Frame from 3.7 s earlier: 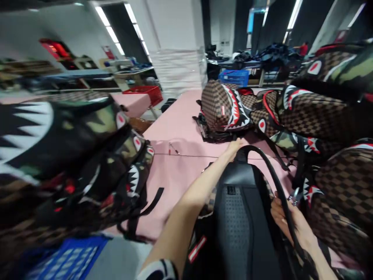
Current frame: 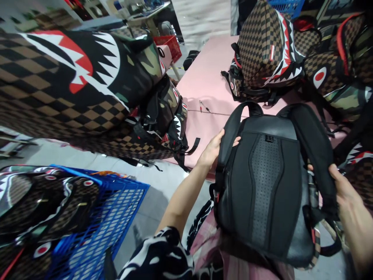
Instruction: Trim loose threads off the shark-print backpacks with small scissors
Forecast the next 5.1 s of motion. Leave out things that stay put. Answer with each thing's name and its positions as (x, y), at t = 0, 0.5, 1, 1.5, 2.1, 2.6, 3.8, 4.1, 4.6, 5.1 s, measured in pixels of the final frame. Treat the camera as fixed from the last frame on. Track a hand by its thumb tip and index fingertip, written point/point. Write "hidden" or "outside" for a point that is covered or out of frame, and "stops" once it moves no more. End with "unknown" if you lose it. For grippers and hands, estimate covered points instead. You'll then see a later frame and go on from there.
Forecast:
shark-print backpack with black padded back: (267, 187) (268, 189) (266, 190) (264, 188) (263, 188) (264, 187) (259, 185) (260, 185) (259, 184) (264, 191)
small black thread scissors: hidden hidden (263, 157) (261, 156) (259, 157) (259, 157) (234, 164) (234, 163) (232, 170) (270, 144)
left hand: (224, 130)/(235, 132) (250, 151)/(252, 149) (250, 153)/(253, 148) (249, 154)/(252, 148) (247, 154)/(250, 149) (233, 150)/(239, 149) (225, 162)/(227, 164) (225, 161)/(227, 164) (219, 162)/(222, 162) (256, 139)/(261, 139)

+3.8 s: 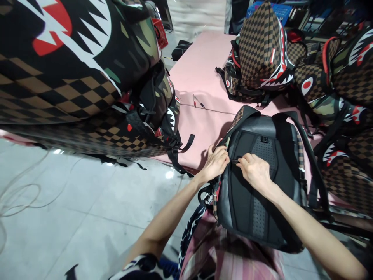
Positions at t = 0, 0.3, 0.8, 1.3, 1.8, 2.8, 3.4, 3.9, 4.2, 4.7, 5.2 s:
shark-print backpack with black padded back: (261, 181) (262, 181) (261, 180) (264, 187) (265, 181) (271, 176) (264, 180) (274, 181) (283, 166) (286, 166) (290, 171)
small black thread scissors: (236, 162) (235, 161) (234, 168) (268, 143) (269, 136) (299, 148) (307, 232) (331, 227) (346, 207) (317, 234) (304, 229)
left hand: (227, 160)/(228, 162) (226, 159)/(228, 161) (221, 159)/(223, 160) (256, 137)/(261, 138) (266, 139)/(262, 136) (274, 217)/(280, 194) (221, 204)/(213, 210) (227, 186)/(215, 191) (237, 163)/(230, 173) (299, 219)/(294, 217) (293, 213)/(289, 218)
right hand: (239, 163)/(240, 163) (239, 162)/(240, 164) (238, 170)/(238, 172) (270, 142)/(267, 139) (268, 134)/(268, 140) (295, 150)/(289, 150) (307, 233)/(309, 228) (327, 216)/(323, 223) (329, 195)/(327, 204) (314, 236)/(315, 230) (309, 236)/(305, 230)

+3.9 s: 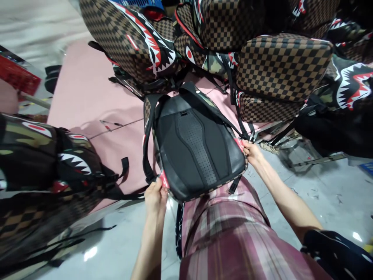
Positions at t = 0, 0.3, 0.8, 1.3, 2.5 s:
shark-print backpack with black padded back: (197, 144) (196, 128) (195, 127) (199, 128) (206, 127)
small black thread scissors: (248, 145) (248, 126) (242, 155) (231, 160) hidden
left hand: (162, 176)/(157, 188) (161, 152)/(160, 164) (224, 156)/(223, 157) (219, 155)/(220, 161) (199, 182)/(194, 165)
right hand: (241, 140)/(245, 146) (236, 126)/(241, 132) (240, 158)/(242, 154) (233, 161)/(233, 159) unknown

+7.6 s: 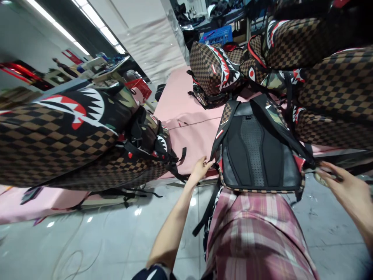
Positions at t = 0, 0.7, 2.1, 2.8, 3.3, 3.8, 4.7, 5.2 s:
shark-print backpack with black padded back: (256, 148) (257, 149) (252, 155) (247, 169) stops
small black thread scissors: (329, 174) (311, 155) (354, 142) (341, 162) (351, 178) (359, 182) (340, 176) (335, 175)
left hand: (211, 163)/(209, 162) (209, 139)/(216, 136) (211, 150)/(219, 149) (295, 156)/(295, 158) (329, 149)/(311, 160) (326, 155)/(311, 164) (325, 154)/(309, 164) (330, 154)/(312, 165)
right hand: (319, 174)/(322, 167) (301, 155)/(303, 154) (341, 142)/(325, 142) (324, 162)/(311, 166) (333, 169)/(328, 165) (342, 169)/(334, 171) (339, 180)/(341, 176) (335, 179)/(337, 175)

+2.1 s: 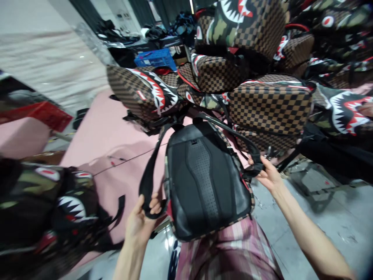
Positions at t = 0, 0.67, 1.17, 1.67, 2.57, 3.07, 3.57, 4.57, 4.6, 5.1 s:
shark-print backpack with black padded back: (205, 179) (201, 199) stops
small black thread scissors: (268, 154) (264, 176) (272, 192) (277, 193) (268, 187) (264, 188) (277, 184) (271, 188) (269, 188) (275, 188)
left hand: (147, 197)/(155, 194) (231, 181)/(233, 182) (253, 167)/(245, 179) (254, 171)/(247, 182) stops
right hand: (261, 156)/(252, 157) (253, 180)/(247, 184) (259, 187)/(256, 183) (266, 184)/(262, 186) (268, 191)/(268, 187) (265, 191)/(266, 187) (272, 186)/(271, 184) (269, 191)/(269, 188) stops

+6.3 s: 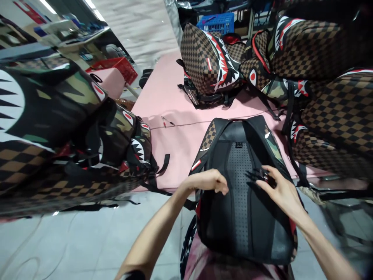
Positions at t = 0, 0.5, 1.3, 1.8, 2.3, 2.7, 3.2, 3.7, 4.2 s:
shark-print backpack with black padded back: (244, 191) (245, 191) (243, 193) (243, 197) (243, 203) (242, 203) (243, 204) (244, 201) (244, 201)
small black thread scissors: (256, 177) (237, 152) (240, 148) (249, 153) (248, 178) (247, 182) (250, 182) (255, 168) (260, 153)
left hand: (229, 187)/(228, 193) (220, 145)/(225, 143) (226, 147)/(229, 140) (234, 153)/(236, 150) (230, 172)/(235, 172) (242, 154)/(236, 154) (245, 160)/(246, 159) (248, 156)/(250, 158) (240, 156)/(242, 157)
right hand: (258, 181)/(261, 170) (240, 153)/(240, 149) (244, 151)/(242, 147) (256, 151)/(252, 150) (256, 172)/(251, 171) (256, 173)/(251, 175) (260, 177)/(249, 171) unknown

